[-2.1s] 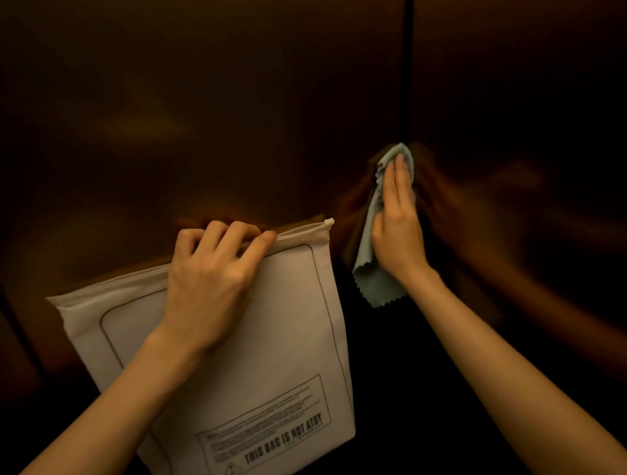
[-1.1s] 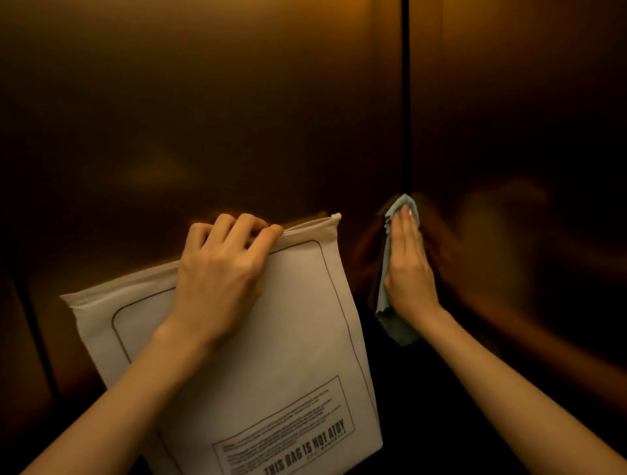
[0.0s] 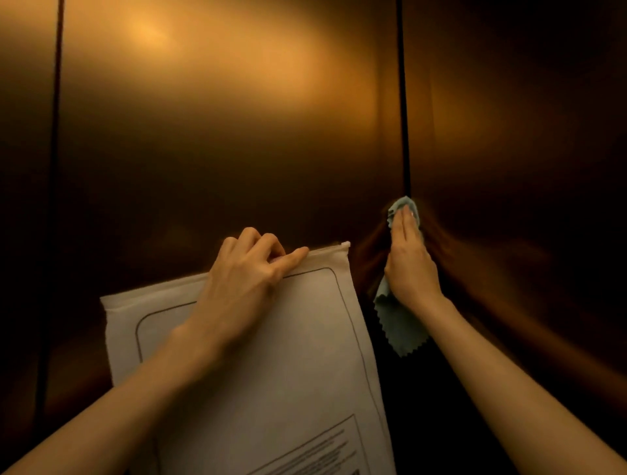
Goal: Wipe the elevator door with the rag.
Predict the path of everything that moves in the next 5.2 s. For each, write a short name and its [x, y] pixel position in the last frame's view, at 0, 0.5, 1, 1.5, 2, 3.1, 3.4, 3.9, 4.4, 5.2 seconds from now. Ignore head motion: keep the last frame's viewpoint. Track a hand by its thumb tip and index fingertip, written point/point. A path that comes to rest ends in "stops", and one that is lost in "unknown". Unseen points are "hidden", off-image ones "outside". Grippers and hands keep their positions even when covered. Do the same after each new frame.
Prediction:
light blue rag: [394, 292] [385, 248] [389, 183] [387, 180] [390, 177] [384, 38] [385, 55] [384, 221] [393, 436] outside
white plastic zip bag: [255, 377] [228, 342] [218, 315] [231, 278] [228, 250] [241, 169] [247, 175] [233, 314] outside outside
left hand: [271, 274]/[296, 243] [254, 222]/[284, 192] [263, 193]/[281, 174] [268, 161]/[283, 147] [258, 146]/[271, 135] [265, 76]/[278, 69] [270, 72]/[285, 63] [302, 240]/[311, 220] [292, 400]/[303, 387] outside/[288, 471]
right hand: [396, 251]/[404, 206] [386, 212]/[399, 160] [376, 148]/[392, 96] [379, 139]/[392, 95] [377, 142]/[389, 91] outside [375, 14]/outside [381, 181]/[390, 134] [406, 415]/[395, 348] outside/[399, 465]

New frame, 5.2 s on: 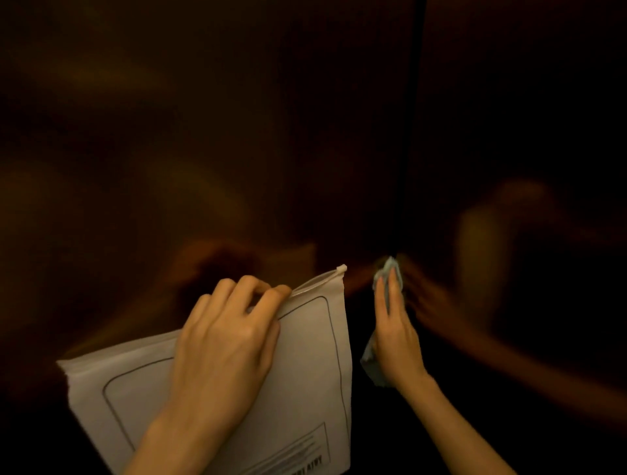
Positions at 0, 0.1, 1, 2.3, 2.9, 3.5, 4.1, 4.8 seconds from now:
light blue rag: [377, 328] [382, 353] [376, 377] [368, 451] outside outside outside outside
white plastic zip bag: [235, 397] [231, 399] [244, 460] outside outside outside outside outside
left hand: [270, 311]/[279, 291] [273, 315]/[279, 293] [280, 372]/[289, 343] outside outside outside outside outside
right hand: [380, 344]/[380, 280] [375, 382]/[379, 312] [372, 370]/[396, 327] [364, 439]/[380, 415] [364, 474]/[375, 454] outside outside outside

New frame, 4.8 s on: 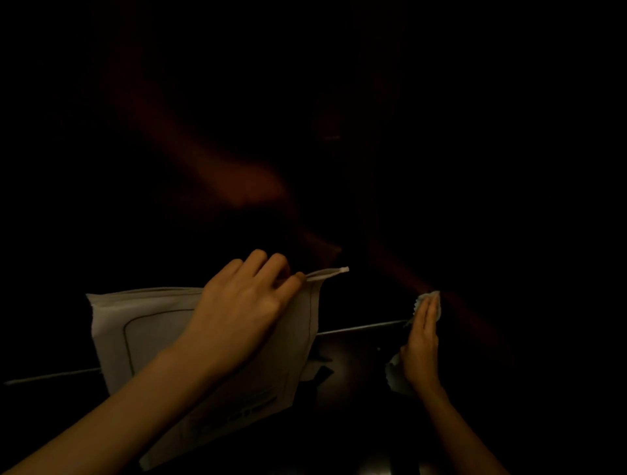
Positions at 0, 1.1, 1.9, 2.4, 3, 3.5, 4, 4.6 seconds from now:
light blue rag: [409, 343] [305, 357] [253, 367] [210, 363] [193, 309] [108, 257] hidden hidden
white plastic zip bag: [211, 360] [134, 408] [54, 468] [43, 472] outside outside hidden hidden
left hand: [260, 298]/[285, 273] [154, 356]/[191, 317] [83, 360]/[94, 344] [58, 365]/[66, 359] [5, 353]/outside outside unknown
right hand: [411, 339]/[427, 295] [332, 333]/[330, 324] [283, 340]/[275, 336] [229, 342]/[222, 339] [206, 285]/[213, 283] [141, 201]/[123, 191] unknown

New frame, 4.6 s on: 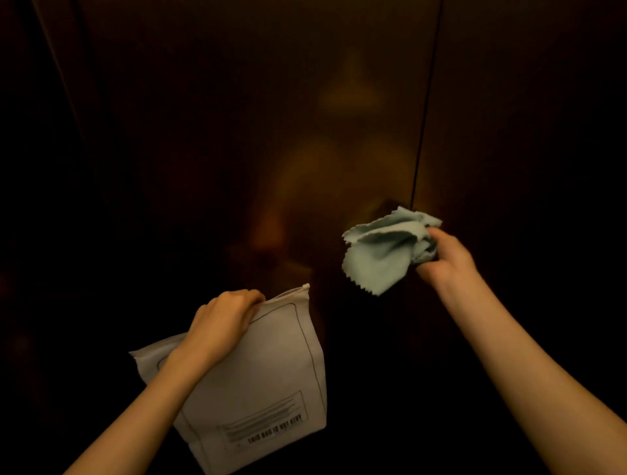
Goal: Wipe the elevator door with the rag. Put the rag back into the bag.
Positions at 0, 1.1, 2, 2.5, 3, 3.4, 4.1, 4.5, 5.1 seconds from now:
light blue rag: [386, 248] outside hidden hidden hidden hidden hidden hidden hidden
white plastic zip bag: [250, 377] outside hidden hidden hidden hidden hidden hidden hidden
left hand: [261, 301]/[267, 298] outside unknown
right hand: [414, 234]/[409, 225] outside unknown

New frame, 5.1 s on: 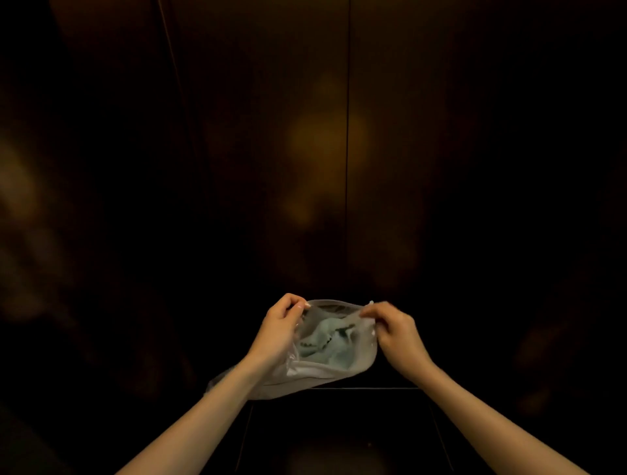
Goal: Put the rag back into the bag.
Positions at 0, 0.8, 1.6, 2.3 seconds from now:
white plastic zip bag: [309, 357] [328, 393] [288, 409] [185, 461]
left hand: [300, 299]/[309, 310] [263, 368]/[269, 367] [217, 401]/[223, 399] outside
right hand: [374, 321]/[357, 310] [371, 326]/[375, 329] [340, 344]/[338, 342] [236, 402]/[236, 403]

